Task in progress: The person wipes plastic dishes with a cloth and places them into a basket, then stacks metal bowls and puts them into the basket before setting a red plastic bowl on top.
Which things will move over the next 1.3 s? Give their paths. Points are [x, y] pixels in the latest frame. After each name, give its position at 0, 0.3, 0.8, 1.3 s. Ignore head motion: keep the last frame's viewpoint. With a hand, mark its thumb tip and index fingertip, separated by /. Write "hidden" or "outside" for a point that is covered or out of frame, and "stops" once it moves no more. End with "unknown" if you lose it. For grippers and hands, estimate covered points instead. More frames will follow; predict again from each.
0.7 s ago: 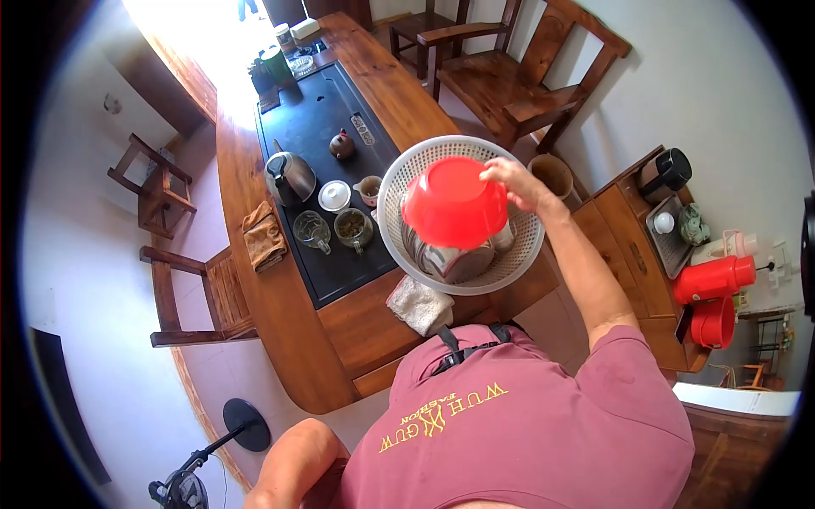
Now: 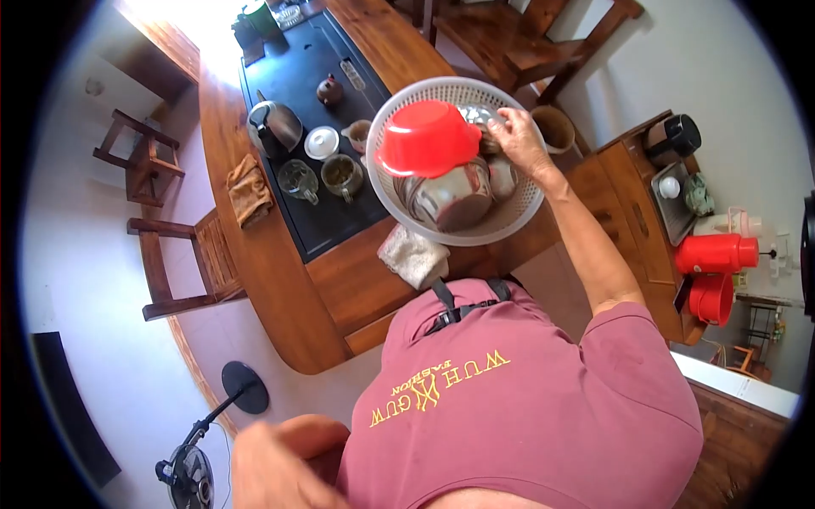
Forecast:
white cloth: [414, 257] [414, 257] [381, 254] [428, 141]
left hand: outside [398, 278]/[381, 257] [393, 272]/[396, 252] [421, 212]/[410, 175]
right hand: [489, 123]/[498, 112] [526, 154]/[530, 143] [526, 177]/[530, 163] [526, 189]/[531, 173]

